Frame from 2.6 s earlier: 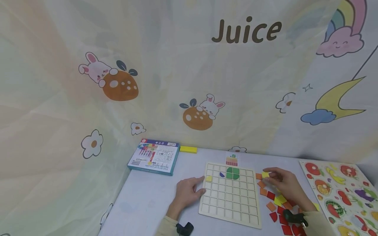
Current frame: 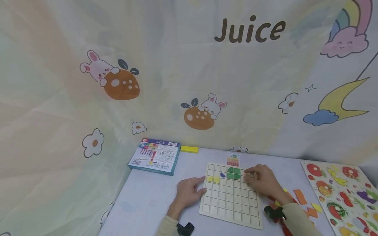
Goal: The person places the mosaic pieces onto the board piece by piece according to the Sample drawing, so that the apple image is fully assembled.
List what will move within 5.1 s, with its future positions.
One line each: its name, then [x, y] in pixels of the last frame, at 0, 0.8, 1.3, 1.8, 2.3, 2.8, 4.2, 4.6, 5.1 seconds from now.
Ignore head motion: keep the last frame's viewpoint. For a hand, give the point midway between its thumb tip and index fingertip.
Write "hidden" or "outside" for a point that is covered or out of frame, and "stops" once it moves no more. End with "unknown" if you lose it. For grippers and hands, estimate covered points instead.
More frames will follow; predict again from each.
yellow square mosaic tile: [285, 190] [283, 190] [279, 182] [262, 178] [244, 178] [228, 178] [223, 181] stops
right hand: [247, 176] [284, 192] [279, 184] [264, 179] [248, 174] [230, 178] [226, 183] [251, 178] [266, 184]

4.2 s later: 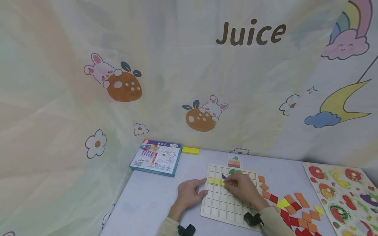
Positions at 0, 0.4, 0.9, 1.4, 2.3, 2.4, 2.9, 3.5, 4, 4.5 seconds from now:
yellow square mosaic tile: [281, 205] [281, 205] [281, 205] [281, 205] [281, 202] [281, 201] [281, 199] [270, 180] [253, 174] [243, 173]
right hand: [227, 185] [252, 180] [267, 185] [272, 192] [280, 204] [279, 204] [277, 201] [267, 181] [252, 176] [244, 173]

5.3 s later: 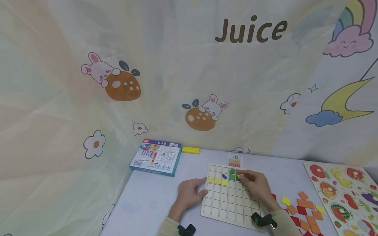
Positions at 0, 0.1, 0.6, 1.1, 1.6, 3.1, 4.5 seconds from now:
yellow square mosaic tile: [240, 176] [240, 176] [234, 182] [231, 183] stops
yellow square mosaic tile: [286, 201] [286, 201] [286, 201] [286, 201] [286, 201] [283, 190] [240, 185]
right hand: [241, 176] [241, 177] [238, 183] [234, 183] [234, 186] [280, 189] [243, 187]

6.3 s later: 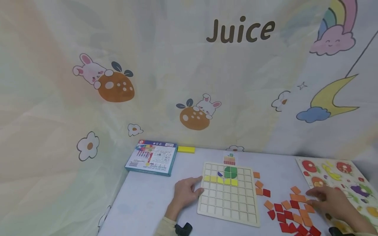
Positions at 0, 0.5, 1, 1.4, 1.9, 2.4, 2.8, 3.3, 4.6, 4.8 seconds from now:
yellow square mosaic tile: [311, 203] [308, 200] [305, 196] [291, 188] [270, 180] [250, 178] [243, 181] [241, 183] stops
right hand: [310, 203] [309, 205] [306, 198] [292, 183] [271, 179] [256, 177] [249, 181] [247, 186] [241, 183] [243, 182]

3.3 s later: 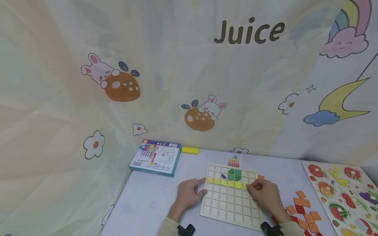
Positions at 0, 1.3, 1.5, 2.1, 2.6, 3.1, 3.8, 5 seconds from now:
orange square mosaic tile: [301, 195] [301, 195] [301, 195] [301, 195] [301, 194] [301, 195] [277, 188] [247, 194]
right hand: [251, 189] [245, 186] [248, 185] [304, 193] [303, 197] [300, 195] [279, 188] [248, 196]

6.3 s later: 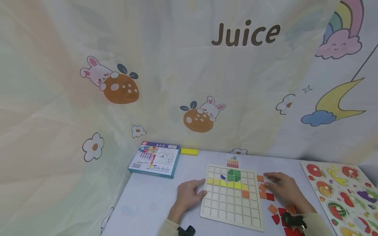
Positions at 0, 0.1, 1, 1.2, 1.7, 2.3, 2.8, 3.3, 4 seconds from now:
orange square mosaic tile: [260, 178] [260, 178] [262, 180] [260, 185] [248, 197] [247, 202] stops
right hand: [266, 180] [265, 180] [265, 180] [262, 185] [250, 198] [249, 202] [250, 200] [273, 189] [264, 188]

